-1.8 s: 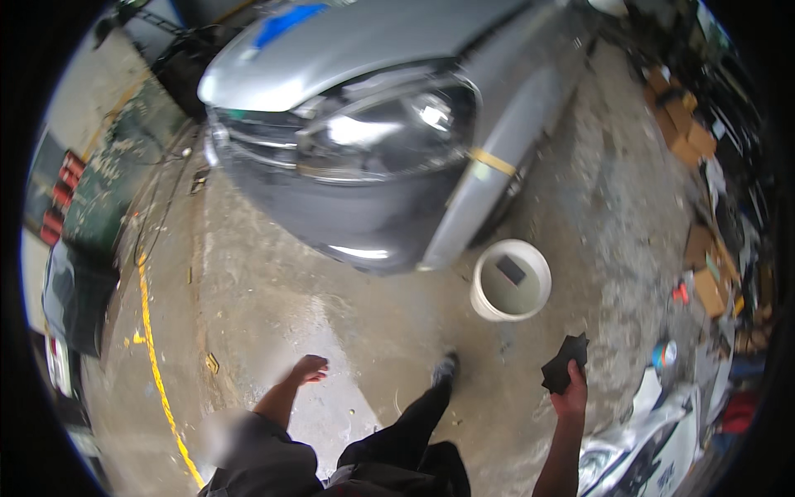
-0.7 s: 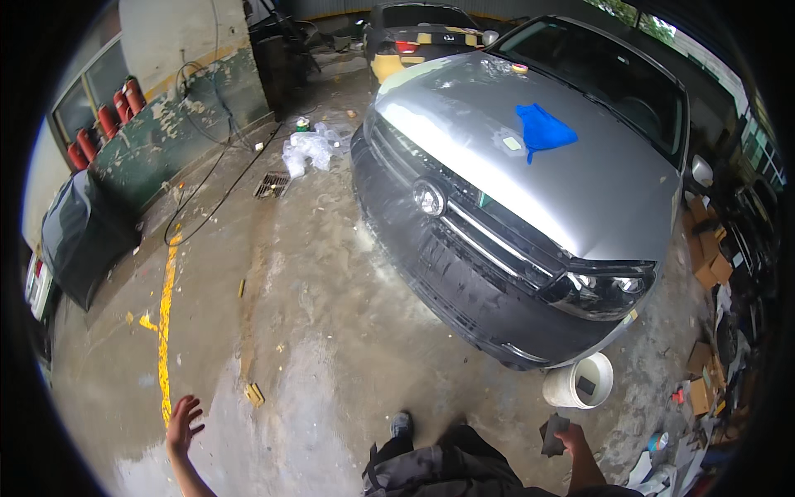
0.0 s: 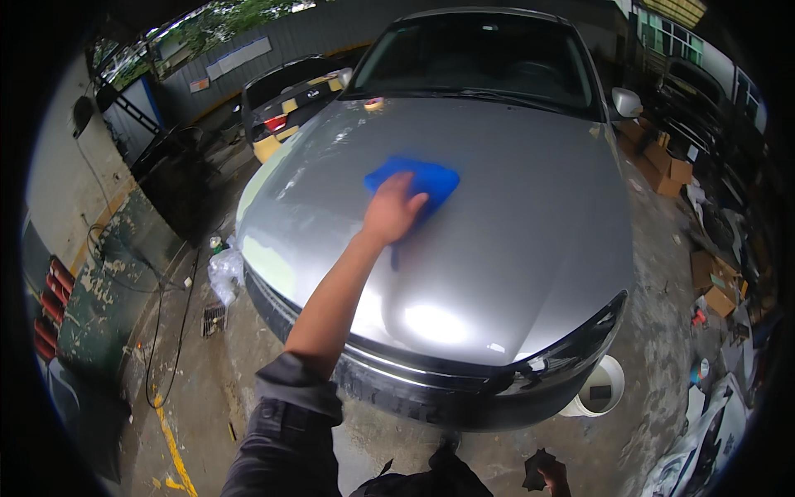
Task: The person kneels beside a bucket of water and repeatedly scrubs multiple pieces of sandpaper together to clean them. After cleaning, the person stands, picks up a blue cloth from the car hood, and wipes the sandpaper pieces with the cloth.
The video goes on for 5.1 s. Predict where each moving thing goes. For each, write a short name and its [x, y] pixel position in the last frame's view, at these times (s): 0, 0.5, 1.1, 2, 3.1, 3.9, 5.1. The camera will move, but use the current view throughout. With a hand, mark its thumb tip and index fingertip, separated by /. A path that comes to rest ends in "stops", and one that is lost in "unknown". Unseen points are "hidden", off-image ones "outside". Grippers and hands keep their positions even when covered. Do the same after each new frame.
blue cloth: [416, 184] [456, 198] [377, 488] outside outside outside outside
light grey sandpaper sheet: [538, 470] [551, 469] outside hidden hidden outside outside
dark grey sandpaper sheet: [537, 473] [543, 473] outside hidden hidden outside outside
left hand: [414, 199]/[406, 182] [404, 162]/[424, 171] [368, 475]/[409, 482] outside outside outside outside
right hand: [535, 470]/[541, 469] [550, 478]/[556, 468] outside outside outside outside outside

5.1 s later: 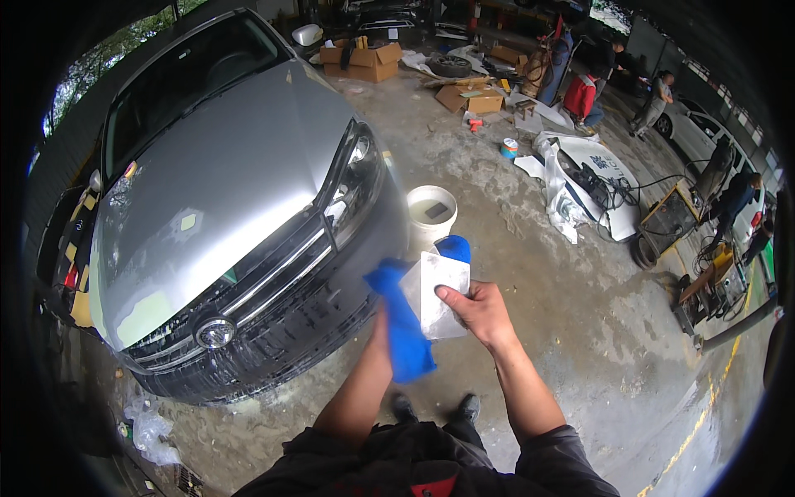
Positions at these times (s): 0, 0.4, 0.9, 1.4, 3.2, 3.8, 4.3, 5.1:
blue cloth: [404, 317] [422, 313] [395, 264] [413, 296] [430, 331] [428, 339] [448, 360] [430, 359]
light grey sandpaper sheet: [441, 293] [433, 278] [467, 299] [446, 330] [470, 301] [503, 288] hidden hidden
dark grey sandpaper sheet: [420, 291] [437, 281] [464, 302] [444, 332] [455, 283] [428, 282] [440, 323] [463, 334]
left hand: [403, 275]/[429, 269] [389, 263]/[425, 259] [368, 272]/[399, 252] [400, 257]/[412, 268] [407, 281]/[442, 285] [409, 294]/[421, 284] [414, 305]/[441, 298] [441, 326]/[451, 306]
right hand: [441, 290]/[442, 301] [446, 304]/[440, 314] [464, 309]/[465, 317] [455, 328]/[461, 340] [472, 299]/[467, 301] [523, 278]/[511, 271] [458, 271]/[427, 276] [466, 276]/[440, 284]

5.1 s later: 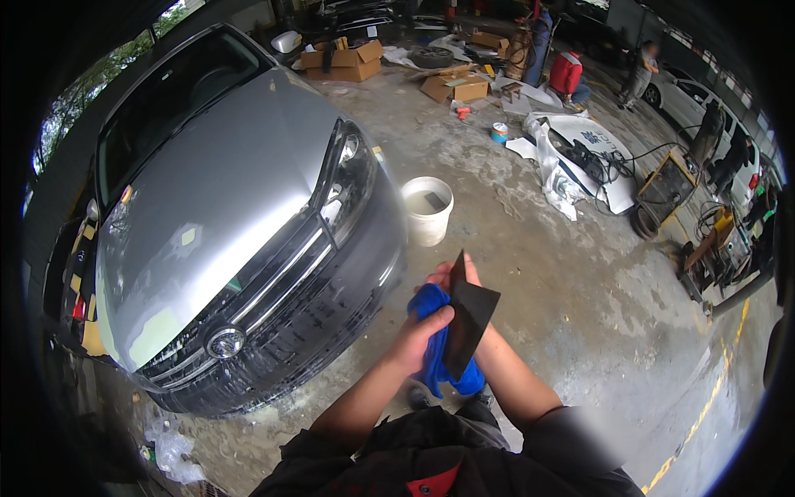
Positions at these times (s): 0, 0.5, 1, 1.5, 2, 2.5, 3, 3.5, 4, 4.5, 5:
blue cloth: [435, 342] [397, 302] [409, 289] [452, 263] [475, 201] [465, 167] [445, 109] hidden hidden hidden hidden
light grey sandpaper sheet: hidden hidden [493, 304] [487, 329] [523, 241] [521, 170] [499, 107] [499, 125] [499, 136] [498, 144] [505, 135]
dark grey sandpaper sheet: [467, 316] [409, 260] [469, 254] [462, 286] [492, 212] [495, 154] [481, 104] hidden hidden hidden hidden
left hand: [443, 309]/[452, 288] [392, 276]/[401, 273] [351, 270]/[401, 256] [445, 259]/[452, 279] [444, 192]/[472, 200] [449, 158]/[448, 170] [465, 104]/[470, 111] [489, 83]/[486, 84] [485, 84]/[485, 86] [434, 107]/[433, 109] [464, 112]/[464, 112]
right hand: [464, 258]/[439, 269] [470, 294]/[461, 304] [488, 280]/[487, 295] [465, 298]/[469, 303] [508, 219]/[512, 228] [506, 156]/[509, 163] [491, 101]/[492, 106] [489, 90]/[488, 94] [493, 93]/[492, 97] [505, 145]/[502, 144] [508, 135]/[509, 139]

